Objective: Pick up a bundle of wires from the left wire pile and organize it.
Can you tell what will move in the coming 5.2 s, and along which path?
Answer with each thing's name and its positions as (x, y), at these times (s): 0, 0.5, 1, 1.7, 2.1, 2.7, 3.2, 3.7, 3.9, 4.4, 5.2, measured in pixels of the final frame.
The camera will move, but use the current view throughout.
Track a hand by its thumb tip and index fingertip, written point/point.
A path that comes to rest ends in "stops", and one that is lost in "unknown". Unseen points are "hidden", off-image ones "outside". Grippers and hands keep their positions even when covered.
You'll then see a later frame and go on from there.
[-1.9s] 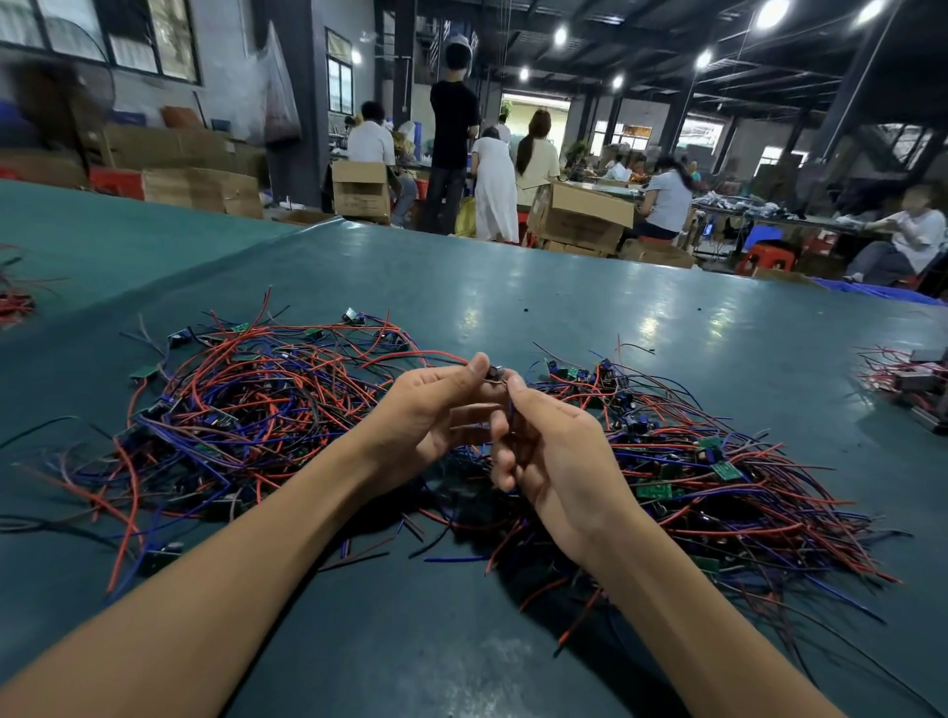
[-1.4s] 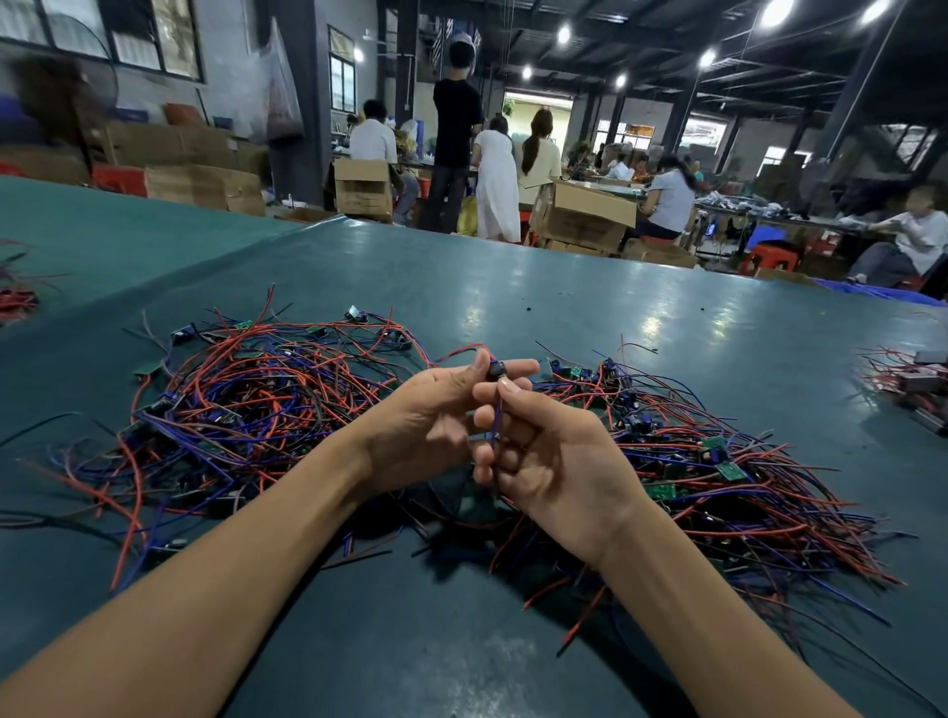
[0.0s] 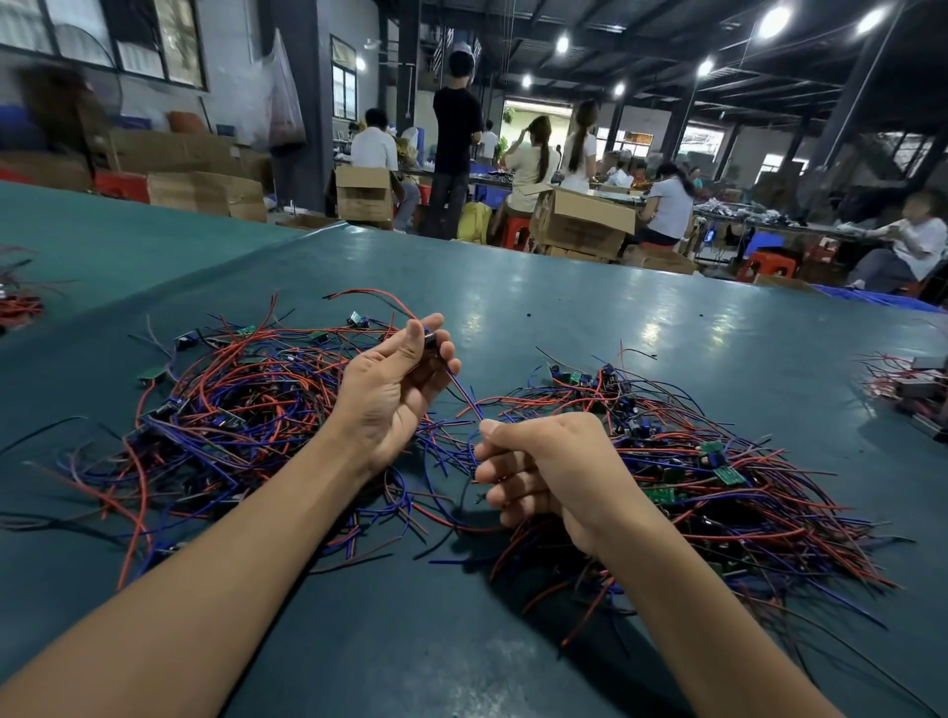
small circuit board with wires: (430, 340) (413, 333) (449, 347) (472, 371) (482, 386) (482, 383) (536, 368) (708, 452) hidden hidden hidden
small circuit board with wires: hidden hidden hidden hidden hidden hidden hidden hidden hidden (425, 382) (458, 352)
left hand: (419, 327)/(442, 324) (400, 321)/(429, 320) (438, 337)/(469, 334) (461, 357)/(491, 353) (479, 358)/(503, 376) (467, 359)/(490, 368) (495, 369)/(507, 366) (556, 467)/(570, 452) (494, 455)/(549, 446) (515, 474)/(528, 420) (420, 352)/(443, 374)
right hand: (479, 424)/(477, 459) (473, 417)/(468, 457) (583, 365)/(547, 453) (500, 397)/(484, 425) (479, 413)/(462, 434) (494, 394)/(477, 421) (576, 378)/(554, 423) (753, 469)/(727, 445) (749, 397)/(720, 320) (426, 371)/(452, 375) (501, 317)/(512, 332)

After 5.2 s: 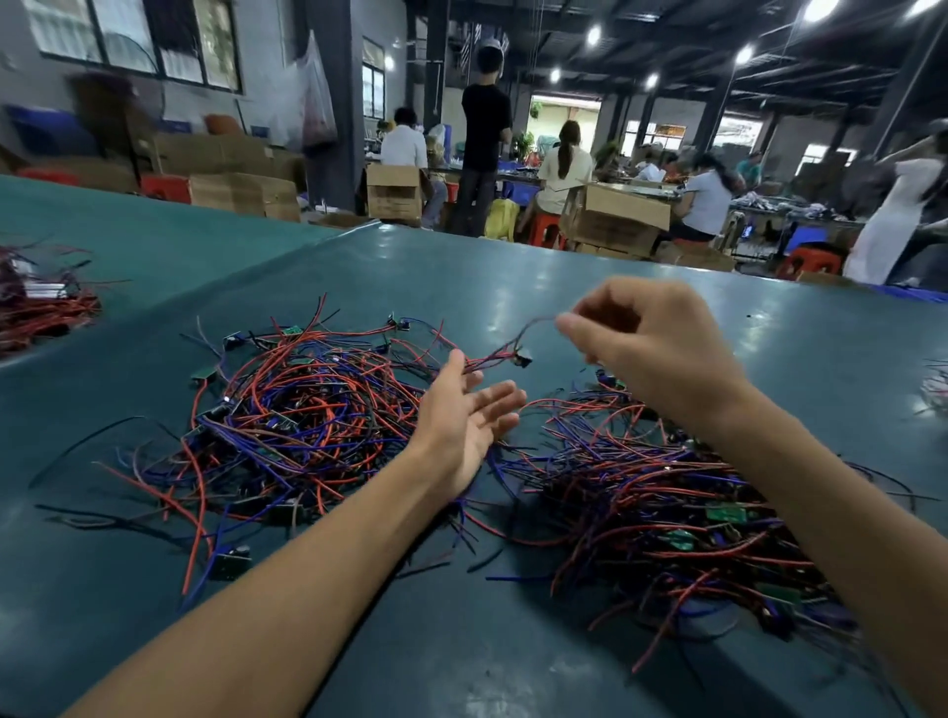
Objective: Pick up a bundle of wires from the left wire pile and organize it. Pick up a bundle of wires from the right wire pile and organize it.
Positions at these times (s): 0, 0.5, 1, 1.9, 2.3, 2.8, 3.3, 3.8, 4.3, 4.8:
small circuit board with wires: (521, 357) (537, 438) (545, 403) (588, 350) (688, 344) (666, 376) (666, 376) hidden hidden hidden
small circuit board with wires: hidden hidden hidden hidden (481, 404) (481, 404) (482, 404) (519, 262) (611, 305) hidden
left hand: (464, 354)/(488, 376) (508, 361)/(507, 354) (482, 367)/(490, 364) (544, 370)/(557, 380) (586, 421)/(571, 466) (597, 459)/(544, 490) (604, 490)/(538, 493) (600, 485)/(544, 496) (589, 437)/(549, 476) (600, 478)/(534, 483)
right hand: (557, 318)/(569, 334) (554, 412)/(544, 397) (534, 405)/(537, 405) (593, 355)/(582, 341) (694, 345)/(682, 351) (682, 332)/(684, 340) (481, 415)/(479, 395) (519, 288)/(504, 279) (599, 322)/(605, 324) (607, 322)/(615, 312)

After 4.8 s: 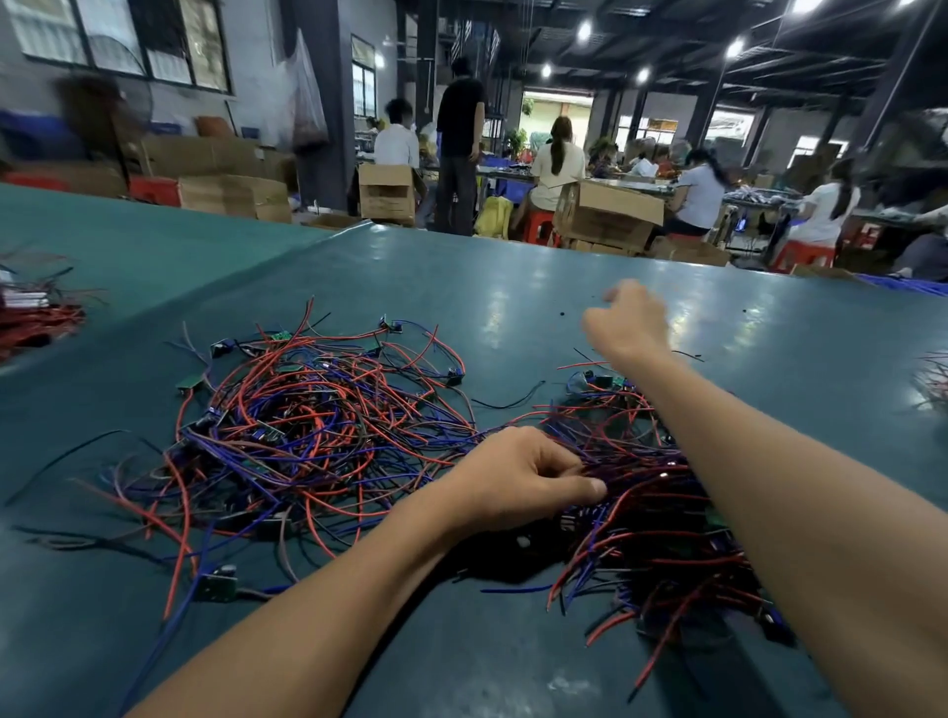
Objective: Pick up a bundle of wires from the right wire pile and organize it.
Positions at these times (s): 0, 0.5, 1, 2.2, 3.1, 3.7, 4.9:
small circuit board with wires: (453, 379) (467, 356) (574, 350) (557, 436) (534, 491) (604, 422) (576, 387)
left hand: (600, 485)/(532, 492) (608, 513)/(567, 530) (579, 406)/(573, 425) (550, 374)/(548, 406) (468, 347)/(471, 379) (580, 416)/(577, 440) (555, 385)/(570, 397)
right hand: (604, 322)/(612, 311) (470, 356)/(465, 357) (586, 340)/(569, 304) (542, 417)/(535, 435) (512, 447)/(502, 477) (594, 378)/(569, 386) (529, 415)/(515, 430)

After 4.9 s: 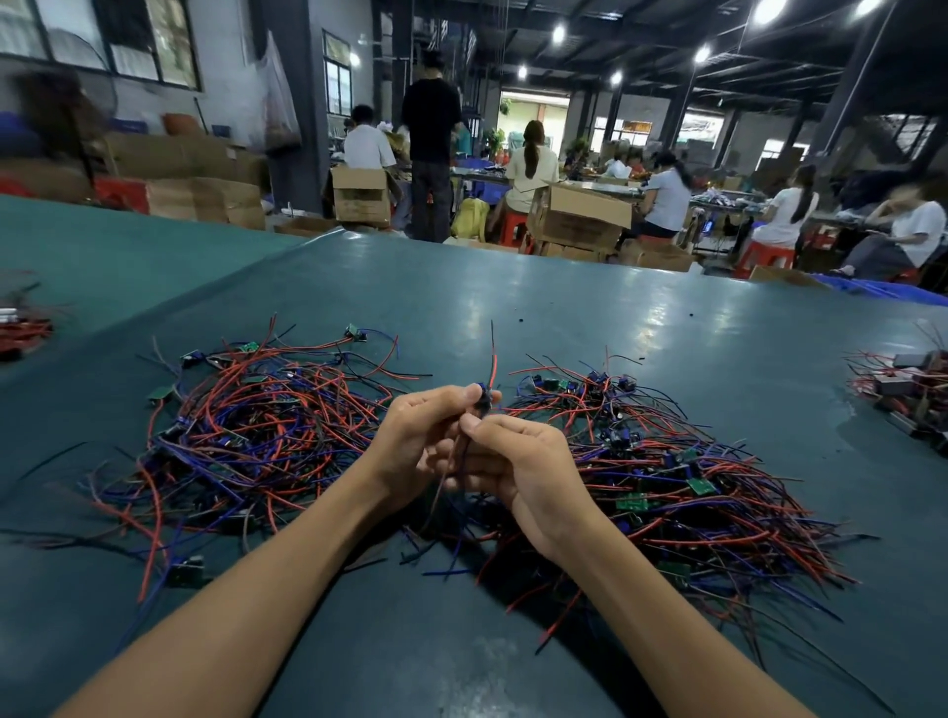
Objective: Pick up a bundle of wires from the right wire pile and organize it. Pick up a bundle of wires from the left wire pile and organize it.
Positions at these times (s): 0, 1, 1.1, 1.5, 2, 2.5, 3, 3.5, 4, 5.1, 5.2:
small circuit board with wires: (481, 398) (428, 373) (421, 370) (438, 376) (475, 396) (498, 414) (503, 415) (503, 405) (508, 394) hidden hidden
left hand: (485, 393)/(501, 402) (423, 365)/(436, 379) (417, 360)/(428, 376) (433, 365)/(441, 385) (468, 392)/(501, 405) (494, 398)/(504, 443) (499, 410)/(511, 444) (497, 419)/(481, 434) (503, 421)/(468, 432) (521, 451)/(526, 430) (474, 414)/(488, 386)
right hand: (462, 419)/(448, 433) (430, 455)/(428, 495) (423, 470)/(424, 506) (422, 482)/(445, 522) (536, 377)/(514, 396) (506, 397)/(503, 407) (509, 395)/(515, 413) (501, 397)/(504, 401) (519, 394)/(510, 386) (764, 425)/(785, 417) (840, 400)/(852, 391)

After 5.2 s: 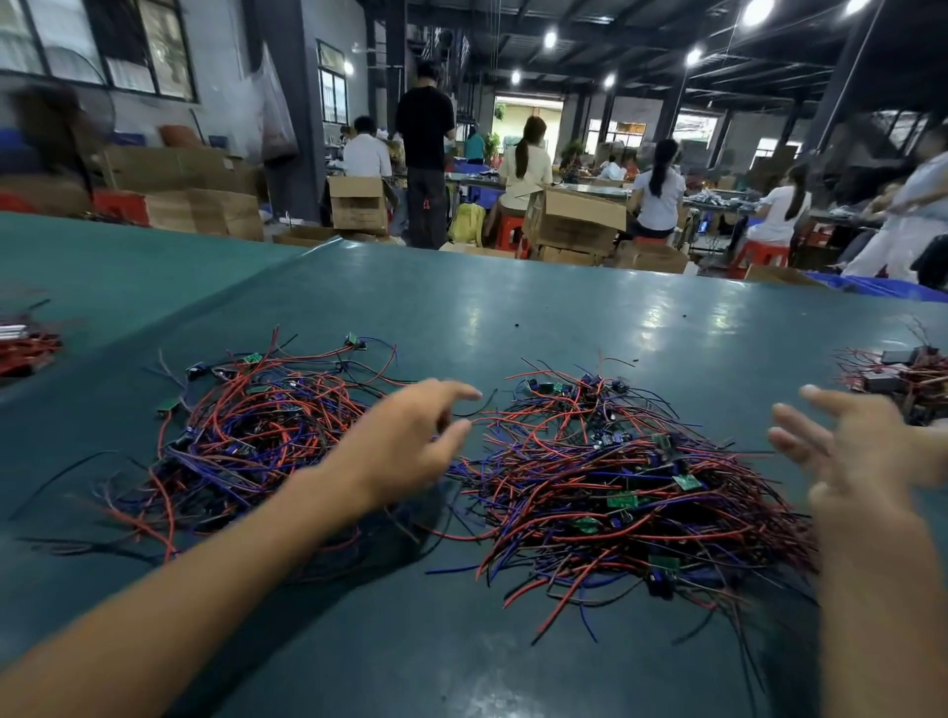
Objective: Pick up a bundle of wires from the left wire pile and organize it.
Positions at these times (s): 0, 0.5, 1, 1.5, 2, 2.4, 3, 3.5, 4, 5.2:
small circuit board with wires: hidden hidden (433, 345) (508, 328) (534, 334) (520, 355) (504, 371) (500, 385) (497, 380) (502, 318)
left hand: (470, 420)/(483, 393) (370, 440)/(367, 438) (463, 264)/(459, 264) (505, 248)/(503, 260) (538, 312)/(540, 328) (525, 310)/(525, 325) (504, 310)/(509, 323) (495, 282)/(501, 294) (461, 271)/(469, 278) (513, 311)/(502, 318)
right hand: (818, 400)/(830, 390) (440, 435)/(424, 410) (515, 246)/(506, 259) (505, 341)/(500, 354) (527, 330)/(528, 351) (512, 353)/(516, 374) (497, 374)/(503, 391) (484, 322)/(473, 343) (478, 357)/(475, 370) (491, 327)/(484, 345)

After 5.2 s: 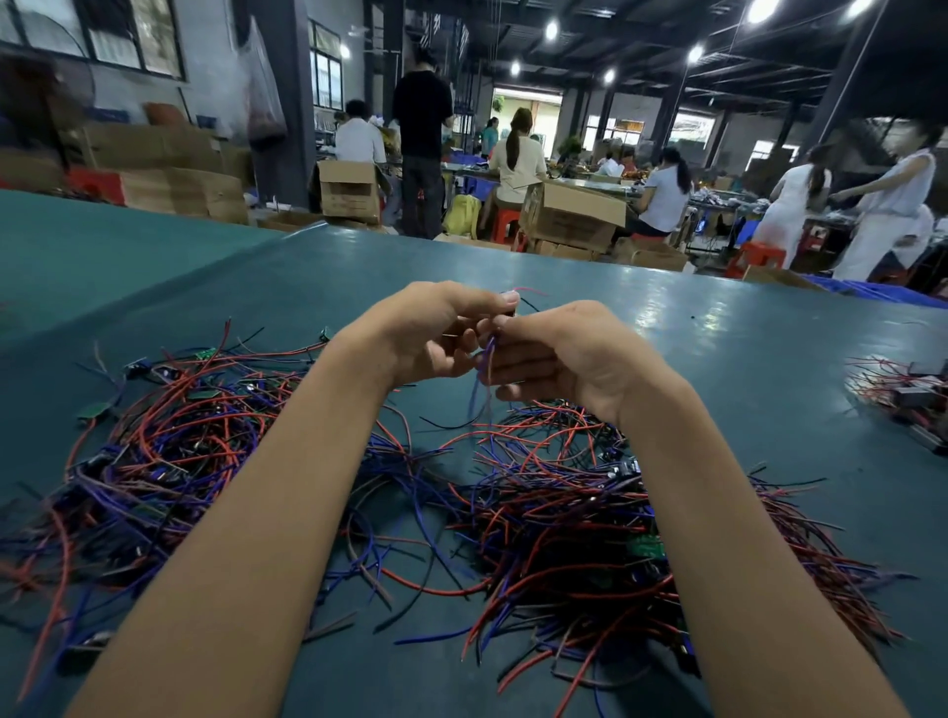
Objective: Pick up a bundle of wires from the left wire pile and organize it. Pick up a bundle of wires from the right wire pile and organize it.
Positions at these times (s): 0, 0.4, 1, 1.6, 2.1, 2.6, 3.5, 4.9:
small circuit board with wires: (502, 315) (464, 315) (485, 311) (526, 325) (529, 322) (571, 362) (621, 471) hidden
left hand: (515, 306)/(502, 314) (472, 306)/(469, 322) (485, 319)/(498, 327) (507, 338)/(516, 316) (507, 331)/(509, 339) (551, 377)/(545, 393) (603, 473)/(561, 471) (382, 388)/(391, 374)
right hand: (490, 325)/(480, 348) (472, 388)/(474, 405) (525, 344)/(527, 365) (552, 301)/(540, 304) (605, 288)/(603, 302) (667, 321)/(662, 324) (756, 332)/(828, 371) (320, 567)/(329, 558)

